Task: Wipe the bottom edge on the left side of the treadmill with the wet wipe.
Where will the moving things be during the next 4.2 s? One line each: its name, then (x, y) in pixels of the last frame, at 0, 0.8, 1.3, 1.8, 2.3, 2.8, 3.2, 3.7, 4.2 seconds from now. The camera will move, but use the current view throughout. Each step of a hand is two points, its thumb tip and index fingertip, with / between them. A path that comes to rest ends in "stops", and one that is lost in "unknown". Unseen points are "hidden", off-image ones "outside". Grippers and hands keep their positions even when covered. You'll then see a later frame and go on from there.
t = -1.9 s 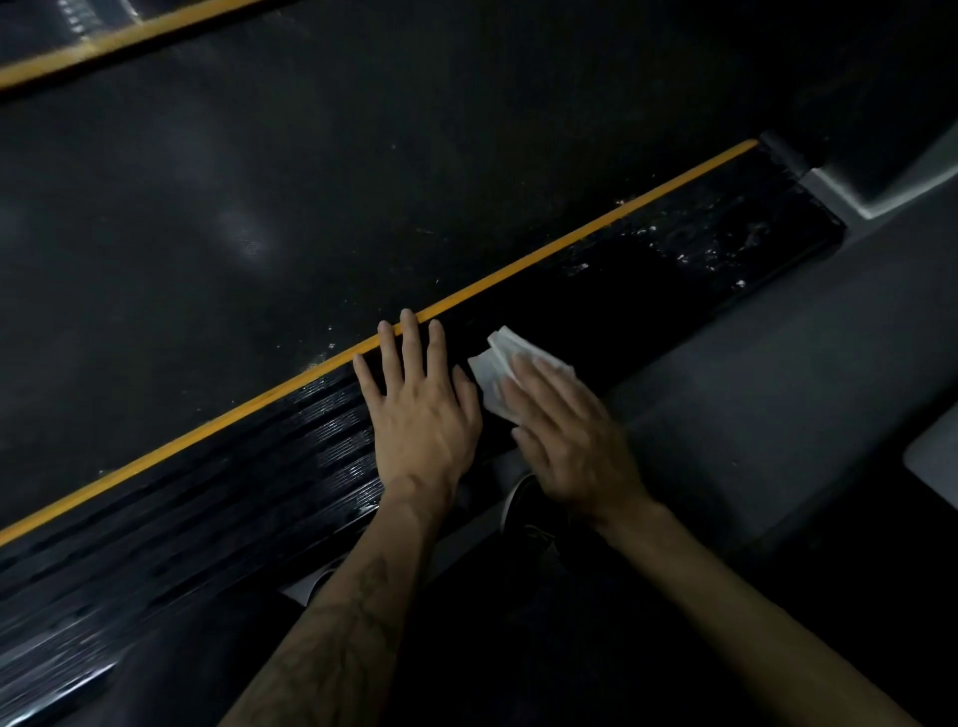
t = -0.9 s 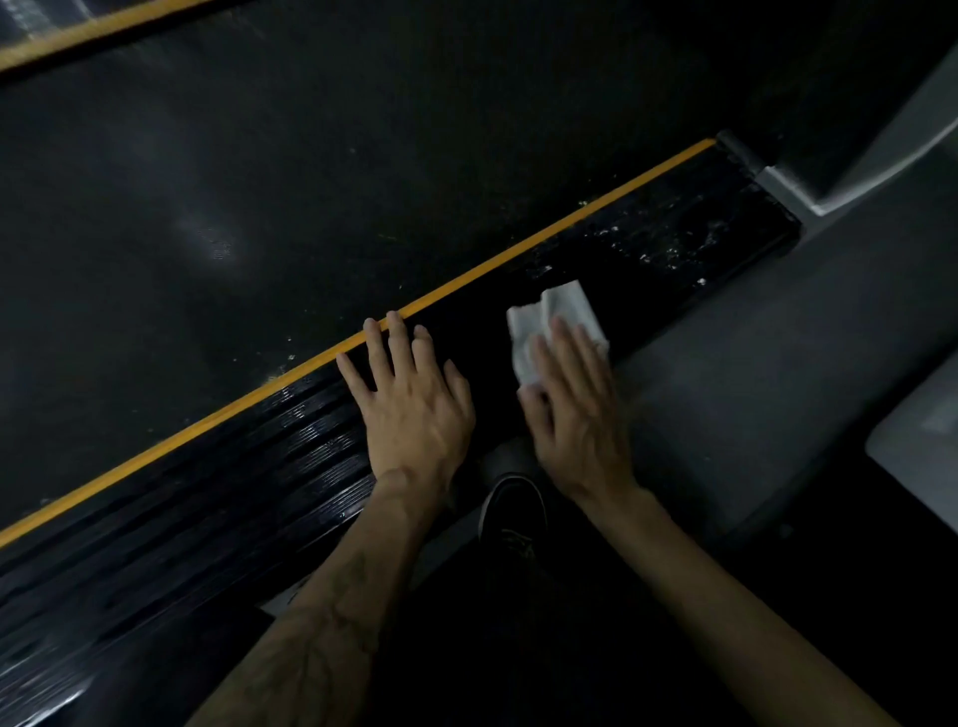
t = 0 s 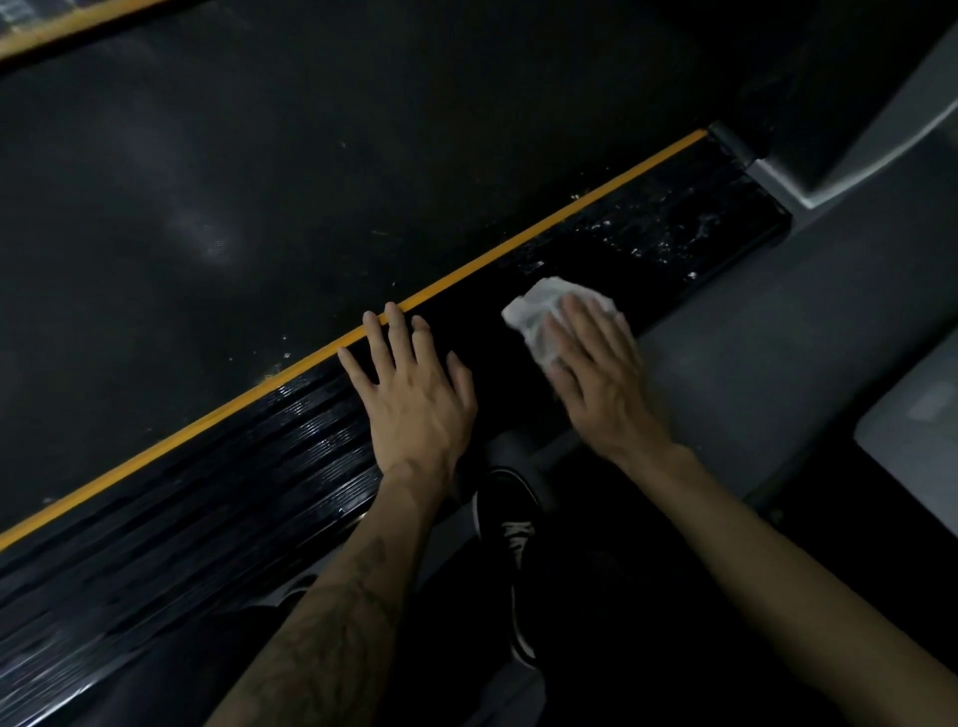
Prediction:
white wet wipe: (554, 315) (570, 305) (537, 314) (549, 308) (580, 282) (530, 290) (528, 288) (561, 254) (533, 249)
right hand: (553, 355)/(554, 309) (539, 348)/(563, 304) (501, 361)/(500, 313) (531, 338)/(526, 292) (547, 296)/(553, 254) (501, 331)/(496, 285) (510, 322)/(502, 281) (544, 266)/(538, 227) (498, 284)/(491, 241)

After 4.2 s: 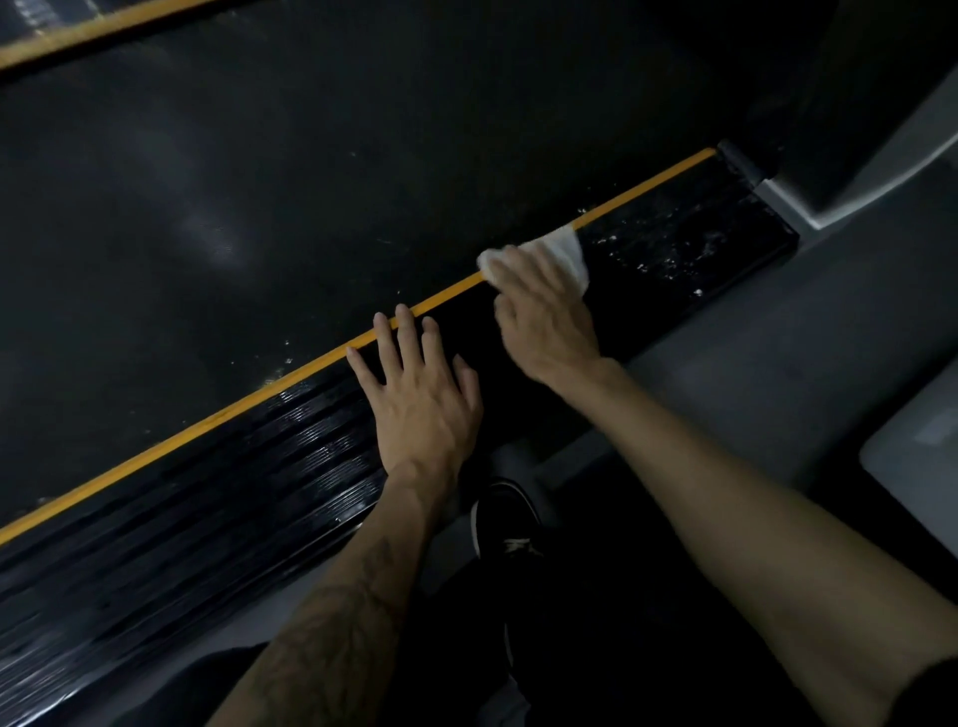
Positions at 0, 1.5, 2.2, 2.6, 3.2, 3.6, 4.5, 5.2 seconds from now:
white wet wipe: (539, 262) (571, 268) (603, 265) (603, 279) (619, 270) (628, 274) (595, 319) (623, 306)
left hand: (458, 359)/(425, 325) (495, 349)/(458, 316) (517, 336)/(501, 289) (516, 334)/(500, 287) (522, 335)/(501, 289) stops
right hand: (504, 295)/(497, 253) (526, 298)/(546, 251) (570, 291)/(584, 246) (561, 311)/(582, 265) (588, 300)/(602, 255) (596, 296)/(613, 255) (563, 351)/(583, 306) (586, 335)/(613, 295)

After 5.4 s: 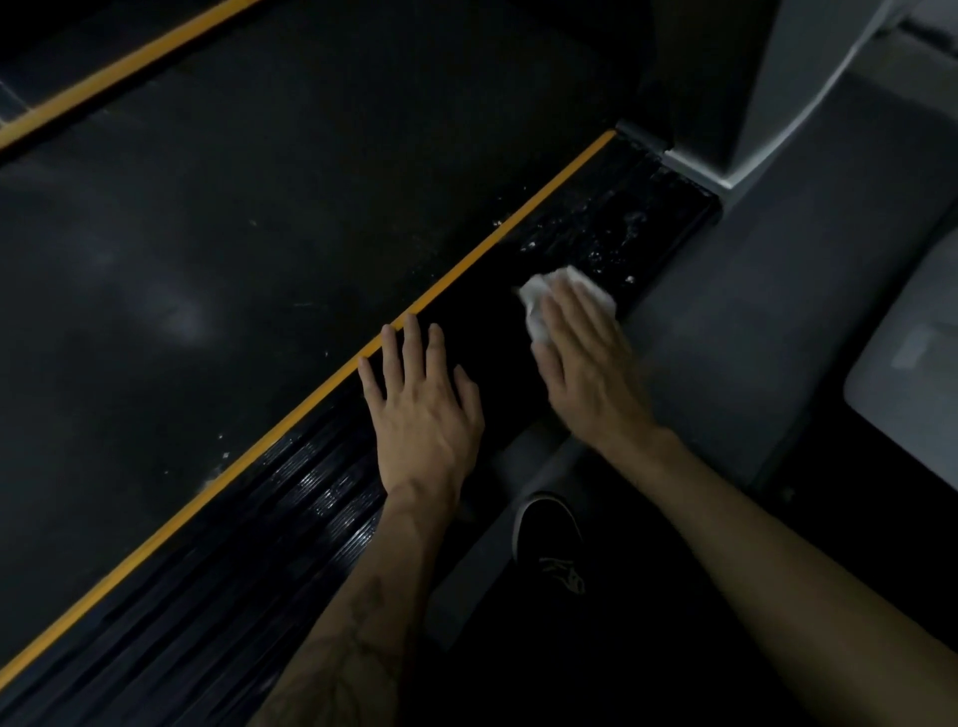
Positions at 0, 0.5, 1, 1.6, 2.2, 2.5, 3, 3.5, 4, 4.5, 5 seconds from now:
white wet wipe: (566, 303) (584, 295) (584, 298) (620, 254) (619, 262) (592, 284) (613, 247) (608, 246) (574, 273) (566, 265) (583, 233)
left hand: (459, 366)/(427, 325) (459, 363)/(428, 324) (467, 363)/(441, 325) (494, 344)/(464, 309) (489, 342)/(462, 307) (490, 338)/(464, 299) stops
right hand: (542, 337)/(555, 289) (549, 332)/(577, 286) (554, 337)/(578, 289) (585, 279)/(608, 242) (582, 290)/(610, 250) (557, 322)/(577, 282) (587, 271)/(600, 232) (560, 274)/(593, 228) (538, 307)/(556, 263) (537, 289)/(546, 247) (549, 251)/(567, 211)

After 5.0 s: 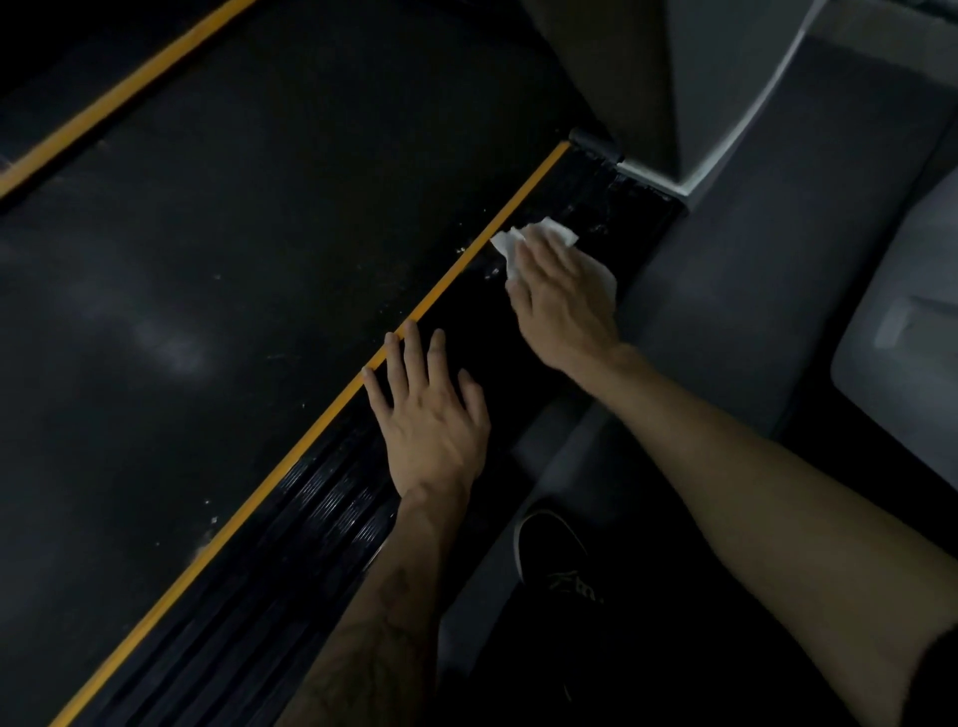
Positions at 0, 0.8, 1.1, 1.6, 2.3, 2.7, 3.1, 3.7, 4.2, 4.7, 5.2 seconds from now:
white wet wipe: (545, 255) (535, 259) (527, 257) (514, 257) (512, 229) (516, 237) (519, 232) (519, 253) (539, 218) (545, 209) (543, 240)
right hand: (512, 278)/(526, 234) (494, 278)/(503, 233) (494, 275)/(490, 235) (474, 289)/(460, 246) (487, 257)/(482, 214) (486, 260)/(480, 222) (488, 261)/(483, 218) (476, 286)/(490, 236) (496, 236)/(518, 192) (499, 225)/(532, 182) (484, 265)/(520, 215)

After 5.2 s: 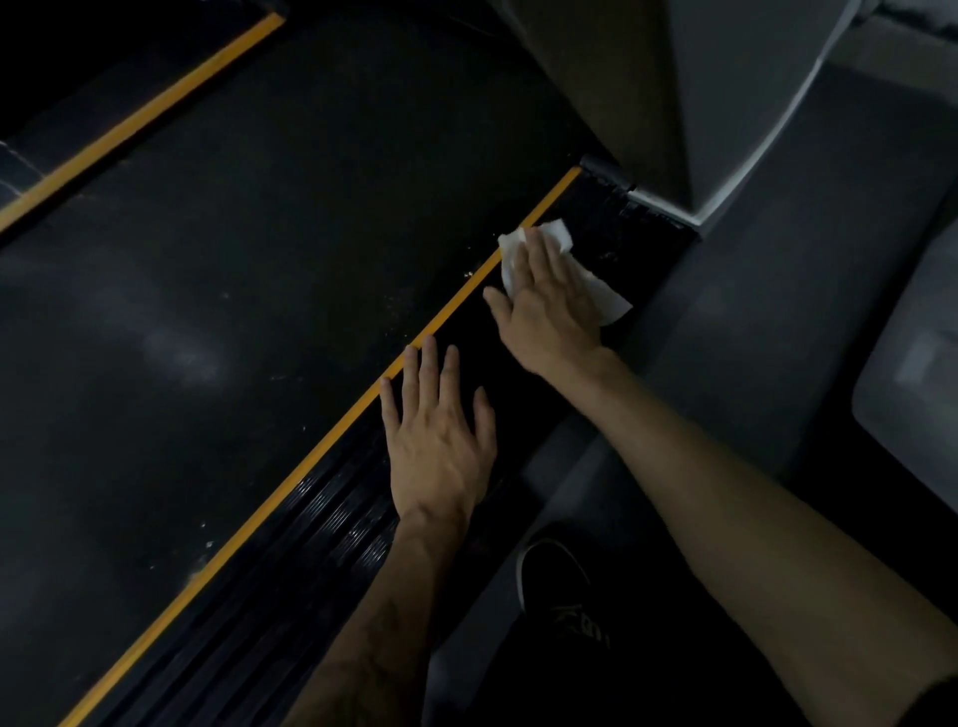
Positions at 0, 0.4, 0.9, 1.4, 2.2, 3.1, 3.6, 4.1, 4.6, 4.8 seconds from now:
white wet wipe: (551, 267) (559, 272) (560, 259) (588, 242) (600, 266) (590, 282) (625, 255) (633, 261) (639, 267) (654, 246)
left hand: (480, 387)/(447, 348) (477, 386)/(445, 346) (476, 385)/(446, 348) (475, 384)/(446, 346) (493, 389)/(463, 343) (514, 367)/(475, 329) (525, 368)/(496, 321) (527, 359)/(496, 317) stops
right hand: (490, 291)/(528, 241) (499, 296)/(538, 244) (518, 291)/(556, 242) (541, 269)/(582, 223) (549, 298)/(593, 251) (548, 324)/(585, 271) (594, 276)/(623, 238) (585, 291)/(623, 246) (595, 299)/(634, 248) (601, 273)/(648, 227)

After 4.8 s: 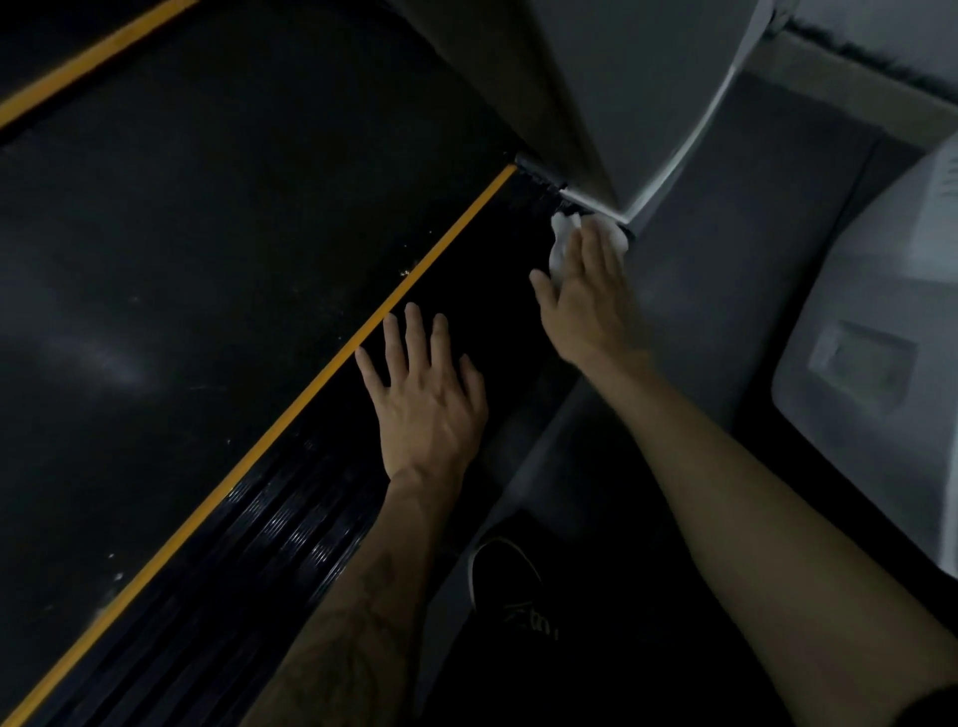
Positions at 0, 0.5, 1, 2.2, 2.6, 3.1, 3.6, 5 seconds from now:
white wet wipe: (587, 244) (580, 257) (593, 242) (574, 246) (581, 233) (577, 232) (557, 247) (548, 218)
right hand: (537, 272)/(581, 226) (533, 289)/(576, 238) (544, 267)/(595, 226) (518, 283)/(554, 231) (515, 249)/(561, 207) (516, 263)/(555, 210) (501, 289)/(535, 232) (479, 235)/(520, 187)

